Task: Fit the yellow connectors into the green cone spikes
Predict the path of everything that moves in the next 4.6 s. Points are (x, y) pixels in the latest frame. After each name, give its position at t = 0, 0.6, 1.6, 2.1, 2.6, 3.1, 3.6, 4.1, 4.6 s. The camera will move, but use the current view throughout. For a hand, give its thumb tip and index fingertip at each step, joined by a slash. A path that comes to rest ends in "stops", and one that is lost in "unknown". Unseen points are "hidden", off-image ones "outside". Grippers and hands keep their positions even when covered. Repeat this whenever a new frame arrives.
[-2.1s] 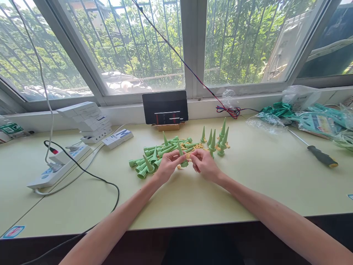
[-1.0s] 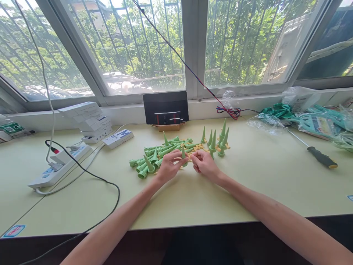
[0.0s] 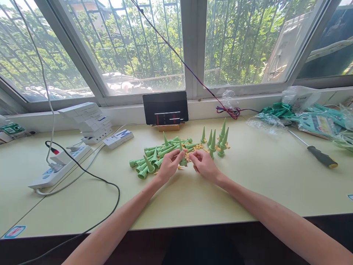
green cone spike: (182, 155) (183, 154) (183, 152) (186, 155) (188, 159) (191, 159) (191, 161) (206, 123) (212, 120)
left hand: (186, 152)/(190, 152) (185, 152)/(190, 151) (185, 154)/(187, 153) (189, 157)/(192, 155) (193, 162)/(194, 158) (195, 165)/(196, 161) (196, 168)/(196, 157) (193, 165)/(195, 161) (192, 163)/(194, 164)
right hand: (188, 153)/(193, 161) (184, 161)/(189, 165) (187, 160)/(190, 165) (190, 154)/(191, 153) (190, 154)/(191, 156) (193, 153)/(193, 157) (196, 156)/(195, 160) (212, 117)/(212, 120) (210, 111)/(213, 114)

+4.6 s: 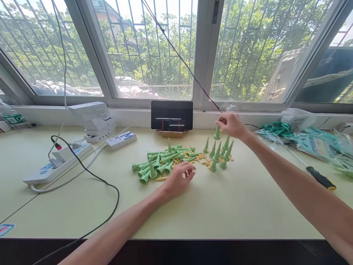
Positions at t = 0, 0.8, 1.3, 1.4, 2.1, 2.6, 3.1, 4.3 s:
green cone spike: (218, 131) (217, 137) (215, 141) (215, 141) (216, 141) (218, 141) stops
left hand: (195, 172)/(197, 173) (194, 172)/(197, 176) (194, 173)/(197, 177) (194, 173)/(197, 177) (194, 173)/(197, 177) (195, 174)/(197, 177) (195, 170)/(197, 174) (187, 164)/(189, 162)
right hand: (217, 122)/(219, 126) (216, 129)/(217, 133) (217, 131)/(217, 134) (217, 131)/(216, 134) (218, 130)/(217, 134) (219, 131)/(220, 133) (209, 124)/(210, 129) (187, 165)/(186, 161)

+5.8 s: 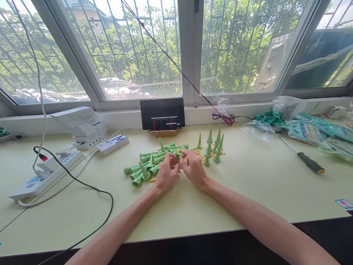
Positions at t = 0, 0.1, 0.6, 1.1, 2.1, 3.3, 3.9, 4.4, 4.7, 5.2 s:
green cone spike: (178, 156) (177, 156) (174, 154) (174, 152) (179, 157) (182, 157) (173, 149) stops
green cone spike: (207, 158) (207, 158) (207, 158) (207, 158) (207, 158) (207, 158) (207, 158) (216, 164) (220, 177) (222, 178)
left hand: (181, 162)/(176, 160) (179, 161)/(175, 158) (174, 153)/(173, 152) (180, 157)/(173, 151) (186, 165)/(180, 158) (188, 166)/(186, 157) (179, 156)/(177, 154) (181, 158)/(177, 158) stops
right hand: (182, 158)/(180, 155) (181, 158)/(179, 155) (179, 162)/(176, 158) (180, 162)/(178, 159) (181, 157)/(180, 158) (182, 156)/(180, 159) (184, 162)/(182, 160) (182, 165)/(181, 166) (181, 166)/(181, 171) (181, 166)/(181, 170)

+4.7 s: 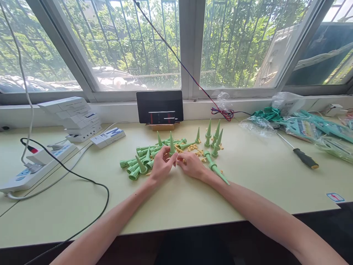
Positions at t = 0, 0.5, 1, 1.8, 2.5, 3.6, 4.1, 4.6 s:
green cone spike: (217, 172) (219, 173) (219, 173) (216, 169) (213, 165) (213, 170) stops
green cone spike: (208, 158) (208, 158) (208, 158) (210, 159) (209, 154) hidden (202, 157) (201, 158)
right hand: (179, 161)/(178, 165) (178, 161)/(178, 164) (185, 163)/(182, 164) (214, 170)/(214, 168) (222, 167)/(222, 169) (199, 149)/(198, 147) (200, 149)/(199, 146) (201, 152)/(201, 150)

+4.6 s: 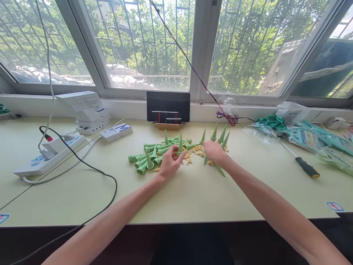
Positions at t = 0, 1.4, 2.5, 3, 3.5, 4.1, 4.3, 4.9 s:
green cone spike: (206, 158) (209, 148) stops
right hand: (205, 153)/(205, 151) (187, 160)/(188, 159) (186, 153)/(188, 153) (188, 150)/(189, 152) stops

